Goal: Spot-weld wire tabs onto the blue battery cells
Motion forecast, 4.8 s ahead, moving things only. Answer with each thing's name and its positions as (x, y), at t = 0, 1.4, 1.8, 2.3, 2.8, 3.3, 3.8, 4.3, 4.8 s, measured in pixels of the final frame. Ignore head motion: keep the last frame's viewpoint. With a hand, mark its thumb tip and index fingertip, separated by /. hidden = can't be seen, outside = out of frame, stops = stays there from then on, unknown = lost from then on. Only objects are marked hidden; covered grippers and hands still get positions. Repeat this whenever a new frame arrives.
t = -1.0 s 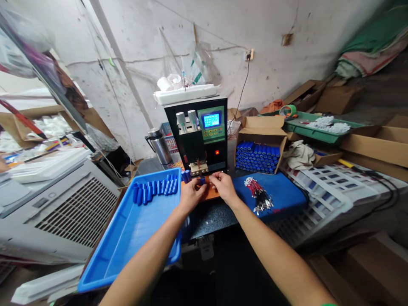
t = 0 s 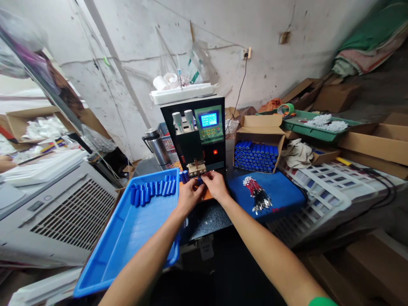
thin wire lead with metal tabs: (202, 177) (204, 178) (207, 178) (205, 186) (209, 183) (209, 181) (206, 178) (203, 177) hidden
left hand: (203, 184)/(201, 188) (197, 191)/(198, 194) (203, 196)/(204, 197) (203, 193)/(203, 196) (206, 187)/(208, 182) (203, 181)/(200, 181) (205, 184)/(205, 183) stops
right hand: (202, 175)/(202, 178) (204, 179)/(208, 185) (206, 177)/(210, 185) (204, 187)/(205, 189) (210, 178)/(211, 180) (211, 176)/(212, 180) (207, 172)/(210, 178) (201, 173)/(205, 178) (200, 173)/(203, 178)

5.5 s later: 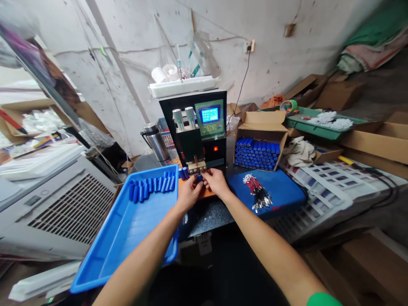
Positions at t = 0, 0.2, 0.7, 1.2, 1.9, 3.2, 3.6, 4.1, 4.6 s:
blue cylindrical battery cell: (199, 178) (199, 178) (206, 180) (251, 147) hidden hidden hidden hidden hidden
thin wire lead with metal tabs: hidden hidden hidden hidden hidden (259, 167) (254, 164) (217, 174) (208, 177)
left hand: (204, 181)/(205, 180) (203, 181)/(204, 180) (206, 185)/(208, 186) (209, 182)/(210, 179) (211, 183)/(212, 182) (210, 185)/(211, 183) (210, 185)/(211, 183) (211, 187)/(210, 182) (200, 180)/(200, 183)
right hand: (199, 170)/(203, 177) (206, 171)/(209, 178) (204, 181)/(203, 177) (245, 146)/(246, 141) (250, 139)/(252, 136) (258, 158)/(259, 162) (253, 154)/(257, 159) (219, 163)/(220, 166) (209, 167)/(209, 171)

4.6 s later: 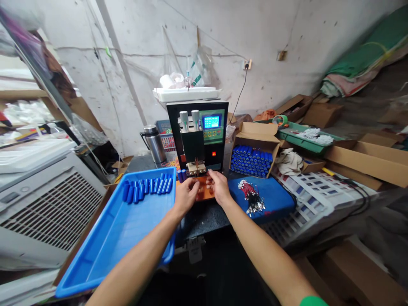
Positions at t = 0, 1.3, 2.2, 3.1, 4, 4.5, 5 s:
blue cylindrical battery cell: (184, 175) (187, 181) (198, 179) (197, 180) (198, 179) (201, 181) (201, 182)
left hand: (199, 182)/(199, 186) (191, 184)/(191, 185) (202, 183)/(202, 180) (202, 184)/(202, 179) (202, 183)/(202, 181) (193, 183)/(196, 181) (199, 189)/(199, 192)
right hand: (209, 170)/(209, 174) (208, 178)/(209, 182) (202, 174)/(202, 178) (201, 174)/(202, 179) (204, 181)/(206, 185) stops

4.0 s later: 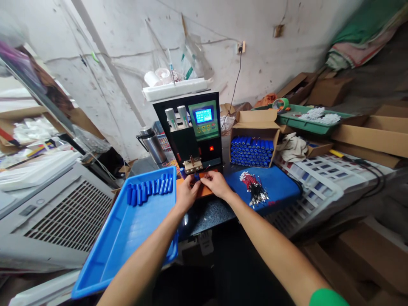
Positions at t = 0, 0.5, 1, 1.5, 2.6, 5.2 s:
left hand: (200, 180)/(201, 178) (190, 181)/(194, 179) (198, 187)/(198, 190) (198, 187)/(199, 190) (200, 183)/(199, 184) (201, 181)/(201, 178)

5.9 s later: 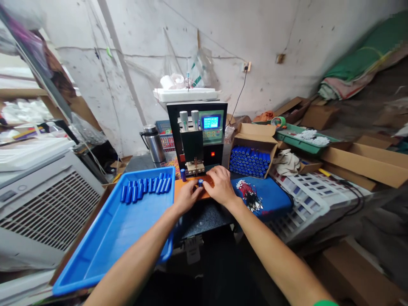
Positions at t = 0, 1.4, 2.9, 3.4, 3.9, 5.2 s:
blue cylindrical battery cell: (183, 174) (183, 174) (183, 174) (183, 174) (184, 174) (196, 180)
thin wire lead with metal tabs: hidden hidden (222, 174) (210, 178) (206, 182) (202, 176)
left hand: (203, 186)/(203, 186) (208, 185)/(208, 183) (211, 190)/(209, 189) (204, 186)/(204, 189) (191, 180)/(188, 187) (202, 182)/(203, 181)
right hand: (206, 180)/(206, 175) (252, 149)/(252, 144) (223, 166)/(223, 171) (210, 173)/(211, 177) (208, 179)/(209, 183) (204, 173)/(204, 178)

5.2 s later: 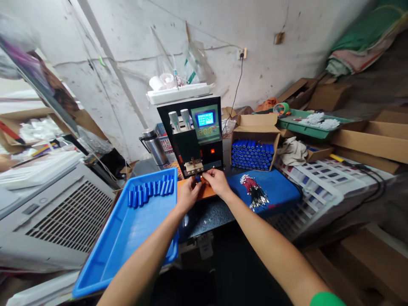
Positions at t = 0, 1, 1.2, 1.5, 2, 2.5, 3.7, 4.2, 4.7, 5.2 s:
left hand: (202, 182)/(203, 180) (202, 182)/(202, 181) (202, 181)/(202, 180) (201, 181)/(202, 180) (202, 182)/(202, 181) (193, 185)/(195, 184) (201, 189)/(200, 189) (203, 189)/(204, 181) (202, 183)/(201, 184) (202, 183)/(201, 183)
right hand: (203, 172)/(204, 177) (199, 172)/(199, 176) (199, 173)/(200, 177) (199, 173)/(200, 177) (203, 180)/(207, 185) (206, 177)/(210, 183) (205, 181)/(207, 184) (206, 176)/(210, 181) (207, 176)/(209, 181) (203, 171)/(207, 178)

